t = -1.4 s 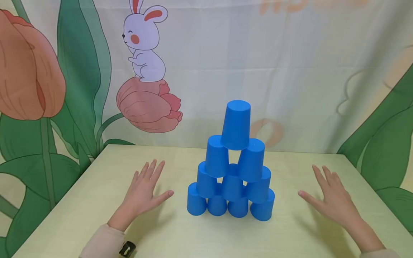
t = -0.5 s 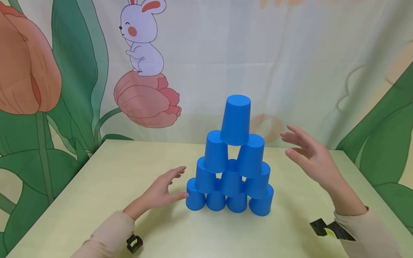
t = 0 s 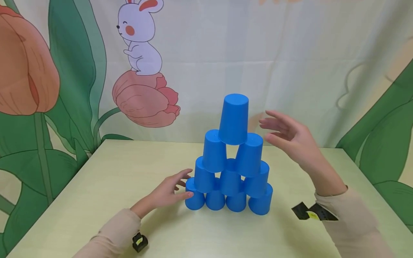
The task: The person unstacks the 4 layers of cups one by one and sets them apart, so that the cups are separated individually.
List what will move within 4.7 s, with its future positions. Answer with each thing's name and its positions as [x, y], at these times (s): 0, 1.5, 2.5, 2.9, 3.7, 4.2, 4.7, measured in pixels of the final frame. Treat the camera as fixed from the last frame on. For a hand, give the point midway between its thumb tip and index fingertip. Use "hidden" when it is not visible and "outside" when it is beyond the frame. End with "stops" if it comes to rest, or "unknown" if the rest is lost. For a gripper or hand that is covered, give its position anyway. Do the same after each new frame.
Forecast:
blue plastic cup: [234, 119] [248, 114] [306, 117] [309, 135] [302, 157] [297, 167] [294, 174]
right hand: [259, 123] [247, 112] [302, 117] [306, 134] [298, 153] [292, 162] [289, 168]

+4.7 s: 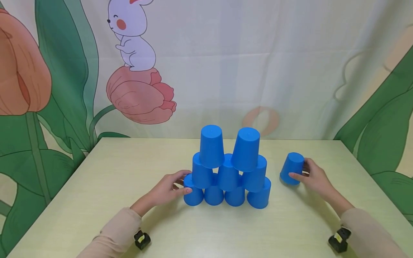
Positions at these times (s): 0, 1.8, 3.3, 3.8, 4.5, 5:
blue plastic cup: [246, 149] [246, 149] [246, 149] [246, 149] [247, 149] [258, 149]
right hand: [287, 162] [292, 155] [254, 143] [245, 140] [244, 141] [256, 141]

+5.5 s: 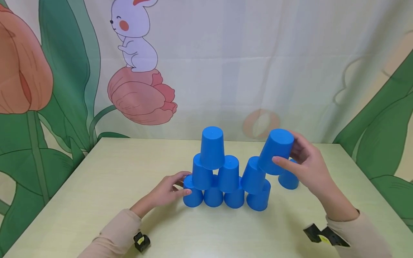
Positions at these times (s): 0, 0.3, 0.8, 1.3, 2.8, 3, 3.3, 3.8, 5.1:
blue plastic cup: [276, 151] [288, 151] [302, 151] [314, 152] [321, 163] [319, 165] [316, 169] [314, 173] [316, 173]
right hand: [272, 143] [283, 142] [297, 143] [308, 144] [316, 154] [314, 156] [311, 160] [308, 163] [304, 147]

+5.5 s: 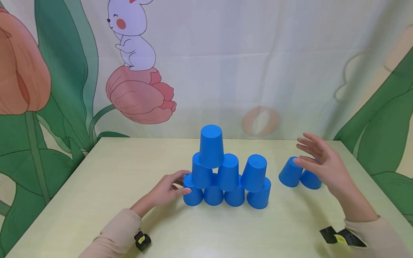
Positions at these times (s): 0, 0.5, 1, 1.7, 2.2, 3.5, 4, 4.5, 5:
blue plastic cup: [211, 146] [211, 146] [211, 146] [211, 146] [211, 146] [214, 144] [223, 144] [238, 146] [259, 151]
right hand: [290, 144] [274, 140] [257, 137] [236, 137] [221, 137] [213, 140] [221, 141] [236, 142] [255, 147]

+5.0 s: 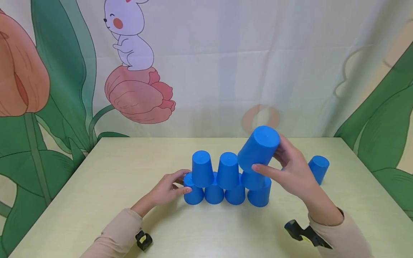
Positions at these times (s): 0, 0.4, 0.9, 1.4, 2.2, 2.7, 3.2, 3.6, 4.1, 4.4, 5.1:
blue plastic cup: [259, 149] [272, 153] [289, 159] [301, 165] [318, 170] [332, 172] [343, 175] [344, 174] [340, 176] [339, 175] [337, 179]
right hand: [254, 146] [266, 150] [282, 155] [292, 160] [312, 162] [323, 165] [336, 166] [337, 166] [332, 168] [330, 168] [339, 159]

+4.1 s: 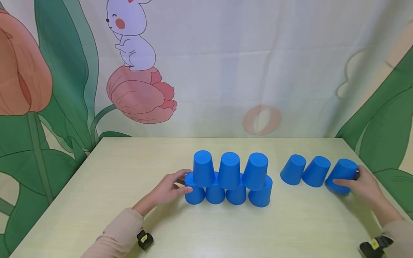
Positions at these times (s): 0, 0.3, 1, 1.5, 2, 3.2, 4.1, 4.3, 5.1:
blue plastic cup: [256, 171] [256, 171] [256, 171] [256, 171] [256, 171] [256, 171] [254, 175] [255, 175] [266, 171]
right hand: [333, 169] [331, 169] [340, 159] [331, 156] [311, 160] [272, 159] [253, 162] [251, 162] [263, 159]

